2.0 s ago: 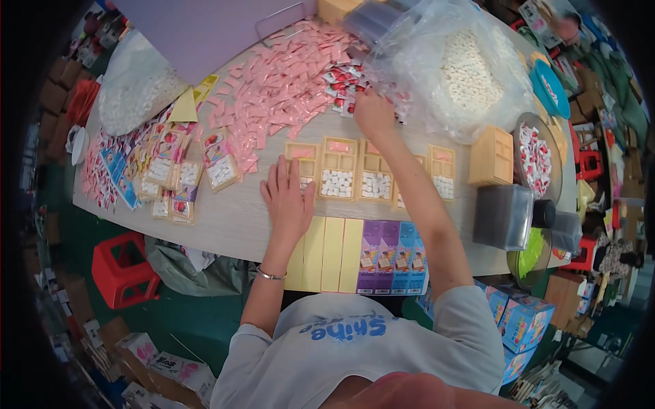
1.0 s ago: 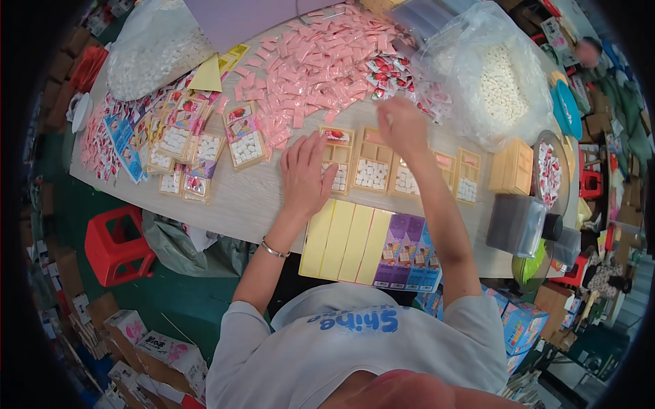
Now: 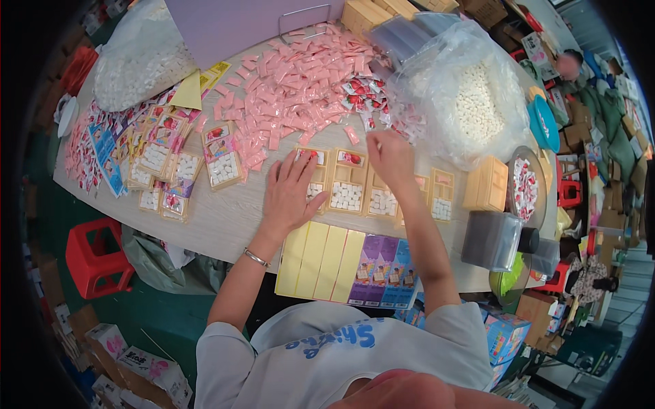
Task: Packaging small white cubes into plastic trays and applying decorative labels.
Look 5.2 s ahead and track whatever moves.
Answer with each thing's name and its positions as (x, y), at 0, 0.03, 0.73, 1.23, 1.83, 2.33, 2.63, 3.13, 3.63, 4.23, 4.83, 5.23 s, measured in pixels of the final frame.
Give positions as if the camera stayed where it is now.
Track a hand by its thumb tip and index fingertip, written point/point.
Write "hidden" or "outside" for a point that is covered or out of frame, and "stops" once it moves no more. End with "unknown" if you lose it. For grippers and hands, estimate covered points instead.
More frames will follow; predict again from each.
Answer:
strawberry sachet: hidden hidden (414, 168) (403, 164) (397, 166) stops
strawberry sachet: hidden hidden hidden hidden (390, 116) (437, 166) (424, 183) (428, 183) stops
strawberry sachet: hidden hidden hidden hidden hidden hidden hidden hidden (393, 194) (447, 177) stops
right hand: (364, 145)/(367, 143) (366, 138)/(369, 135) (410, 162)/(400, 156) (396, 164)/(396, 158) (396, 127)/(389, 121) (436, 163)/(430, 160) (422, 178)/(424, 174) (391, 139)/(388, 132) (393, 199)/(385, 195) (453, 177)/(452, 180) (448, 176)/(448, 174) (446, 176)/(449, 171)

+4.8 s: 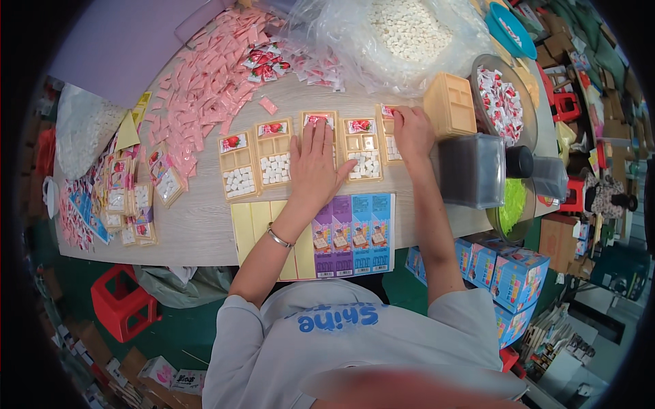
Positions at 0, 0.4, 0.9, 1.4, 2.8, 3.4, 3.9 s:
clear plastic lid: hidden hidden hidden hidden hidden (485, 172) (499, 229)
left hand: (353, 161)/(327, 126) (350, 159)/(324, 125) (353, 149)/(325, 114) (339, 155)/(319, 118) (418, 179)/(424, 149) (463, 189)/(482, 172) (470, 206)/(481, 180)
right hand: (397, 111)/(398, 109) (393, 112)/(395, 106) (395, 118)/(399, 107) (477, 171)/(477, 173) (485, 173)/(486, 178) (478, 166)/(475, 172) (526, 202)/(520, 209)

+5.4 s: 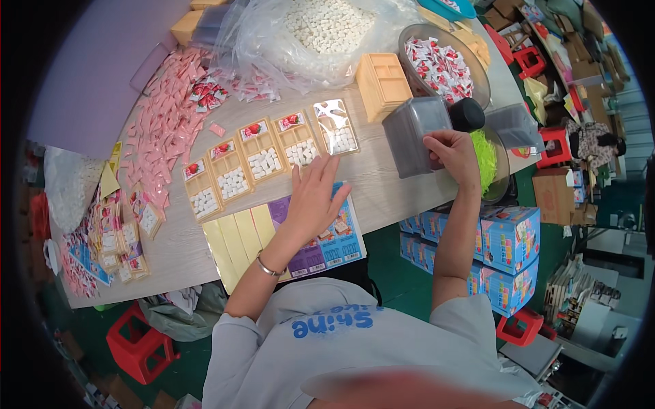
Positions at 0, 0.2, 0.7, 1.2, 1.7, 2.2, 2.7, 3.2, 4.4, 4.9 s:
clear plastic lid: (432, 125) (432, 126) (453, 143) (296, 141) (295, 136) (301, 143) stops
clear plastic lid: hidden hidden hidden hidden hidden (428, 124) (262, 157) (260, 144) stops
clear plastic lid: hidden hidden hidden hidden hidden hidden hidden hidden (428, 124) (227, 172)
left hand: (348, 188)/(334, 157) (344, 196)/(332, 167) (352, 199)/(348, 164) (293, 162)/(272, 136) (336, 162)/(311, 129) (358, 222)/(345, 182) (269, 172)/(246, 155) (288, 160)/(269, 134) (265, 226)/(271, 209) (230, 184)/(216, 169)
right hand: (425, 138)/(424, 139) (425, 136)/(424, 138) (454, 146)/(447, 150) (312, 141)/(321, 137) (431, 134)/(433, 130) (430, 137)/(432, 138) (282, 165)/(285, 167) (298, 149)/(304, 137) (435, 129)/(439, 132) (244, 178)/(248, 179)

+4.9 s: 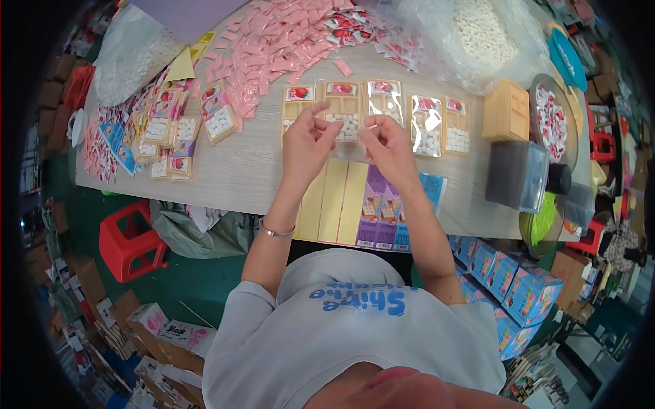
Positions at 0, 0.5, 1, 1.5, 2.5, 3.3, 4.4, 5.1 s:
clear plastic lid: hidden hidden (529, 166) (531, 166) (532, 170) (563, 208) (295, 111) (297, 120)
purple label sticker: (372, 208) (372, 208) (372, 208) (372, 208) (372, 208) (372, 208) hidden (354, 216)
left hand: (343, 128)/(329, 105) (372, 125)/(365, 93) (383, 138)/(361, 98) (378, 208)/(378, 182) (365, 213)/(372, 198) (362, 207)/(368, 192) (328, 136)/(316, 101) (349, 185)/(347, 170)
right hand: (362, 129)/(362, 132) (388, 136)/(398, 127) (528, 173)/(527, 176) (533, 163)/(530, 168) (527, 172)/(523, 172) (570, 201)/(566, 197) (385, 154)/(393, 141) (360, 184)/(362, 175)

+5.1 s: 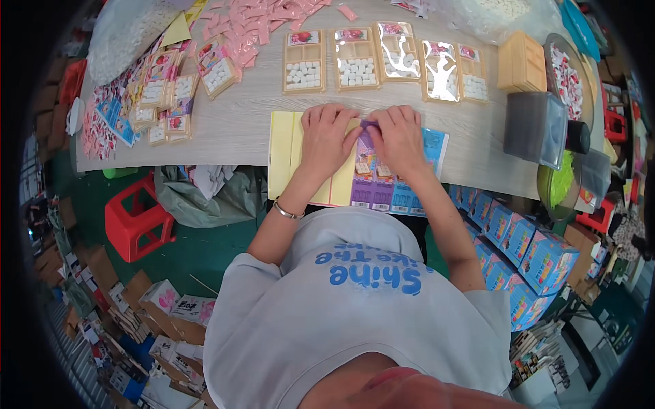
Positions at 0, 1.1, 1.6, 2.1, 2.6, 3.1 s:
strawberry sachet: (303, 38) (303, 38) (303, 38) (303, 38) (303, 38) (321, 89)
clear plastic lid: (304, 60) (304, 60) (304, 60) (304, 60) (304, 60) (337, 125)
purple label sticker: (365, 164) (442, 246) (304, 50) (307, 52) (302, 52) (322, 118)
beige tray of white cubes: (304, 61) (304, 61) (304, 61) (304, 61) (304, 61) (337, 127)
left hand: (359, 130)/(356, 114) (361, 127)/(350, 104) (290, 53)/(286, 60) (296, 59)/(282, 67) (303, 59)/(290, 58) (317, 122)/(319, 100)
right hand: (372, 129)/(373, 119) (457, 196)/(468, 192) (334, 51)/(349, 33) (325, 53)/(343, 34) (326, 51)/(338, 33) (340, 104)/(335, 85)

